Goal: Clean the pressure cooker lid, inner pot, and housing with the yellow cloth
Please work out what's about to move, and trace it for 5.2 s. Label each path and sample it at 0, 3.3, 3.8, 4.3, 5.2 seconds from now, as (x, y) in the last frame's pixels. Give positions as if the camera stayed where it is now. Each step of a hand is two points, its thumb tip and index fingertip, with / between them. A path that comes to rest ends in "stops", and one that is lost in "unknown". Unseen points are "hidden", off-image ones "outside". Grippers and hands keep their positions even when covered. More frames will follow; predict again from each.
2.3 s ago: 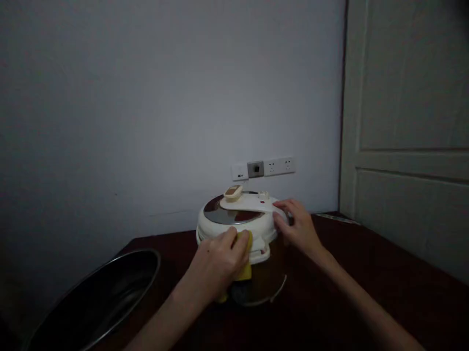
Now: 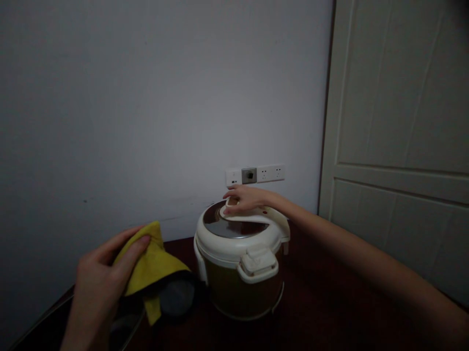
yellow cleaning cloth: (155, 268) hidden (319, 298) stops
white and brown pressure cooker housing: (240, 273) (241, 274) (251, 274) stops
round hinged pressure cooker lid: (238, 224) (235, 231) (245, 233) (244, 231) (245, 228)
left hand: (150, 236)/(147, 233) (227, 205)/(223, 212) (207, 218)/(208, 230) (203, 225)/(206, 239) (242, 215)/(245, 200)
right hand: (225, 213)/(224, 201) (279, 242)/(277, 266) (288, 214)/(294, 226) unknown

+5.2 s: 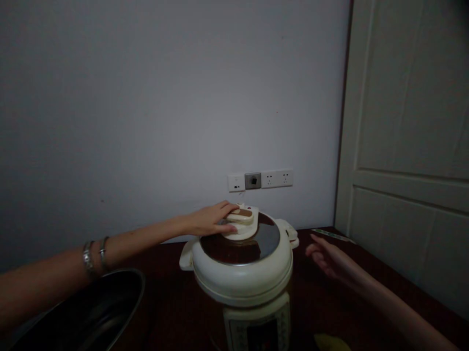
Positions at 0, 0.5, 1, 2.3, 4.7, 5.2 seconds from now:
left hand: (237, 231)/(243, 211) (239, 226)/(243, 211) (241, 222)/(250, 213) (240, 226)/(245, 211) unknown
right hand: (307, 236)/(308, 255) (354, 275)/(363, 304) (335, 277)/(331, 266) (314, 256)/(307, 245) unknown

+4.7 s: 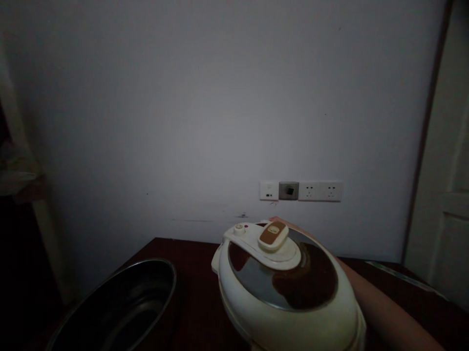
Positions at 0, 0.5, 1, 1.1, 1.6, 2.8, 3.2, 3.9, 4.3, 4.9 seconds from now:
round hinged pressure cooker lid: hidden hidden (281, 273) (281, 273) (281, 273) (281, 273) (282, 275) (282, 269) (279, 253) (276, 214)

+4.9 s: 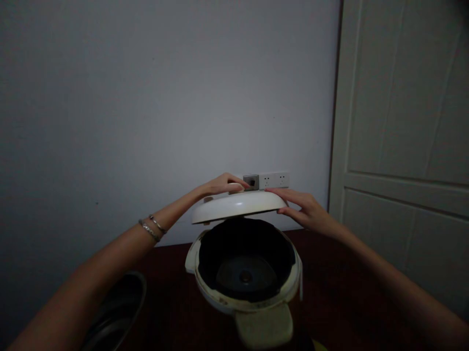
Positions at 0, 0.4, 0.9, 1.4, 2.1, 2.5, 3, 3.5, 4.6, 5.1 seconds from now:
round hinged pressure cooker lid: (239, 203) (238, 203) (237, 200) (235, 188) (228, 179) stops
left hand: (242, 189)/(249, 189) (221, 175)/(231, 171) (197, 224)/(215, 190) (202, 192)/(213, 177) (207, 159)/(210, 165) (209, 158)/(209, 166) (208, 159)/(208, 169) (207, 160)/(207, 168) (187, 203)/(191, 200) (205, 215)/(207, 214)
right hand: (278, 211)/(267, 190) (275, 209)/(263, 188) (273, 205)/(262, 185) (263, 173)/(256, 162) (241, 149)/(242, 153) (236, 151)/(243, 159) stops

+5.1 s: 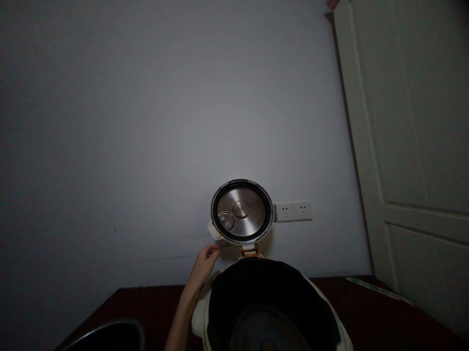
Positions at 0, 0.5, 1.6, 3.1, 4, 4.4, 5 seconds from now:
yellow cleaning cloth: hidden (339, 248) (227, 200) (224, 206) (253, 211) (228, 200) (261, 218)
left hand: (218, 252)/(220, 249) (214, 234)/(211, 231) (216, 233)/(212, 228) stops

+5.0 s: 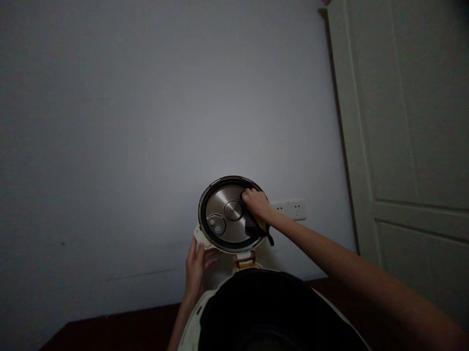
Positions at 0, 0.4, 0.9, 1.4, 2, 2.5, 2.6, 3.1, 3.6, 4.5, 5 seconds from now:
yellow cleaning cloth: (256, 220) (254, 223) (232, 208) (249, 224) (231, 237) (256, 213) (253, 213) (220, 208) (237, 216) (225, 213) (227, 196)
right hand: (247, 198)/(246, 198) (248, 200)/(246, 201) (228, 196)/(226, 194) (249, 217)/(246, 215) (235, 239)/(230, 238) (249, 198)/(247, 199) (243, 195)/(241, 193) (224, 209)/(220, 209) (238, 217)/(235, 215) (228, 214)/(224, 213) (225, 194)/(222, 194)

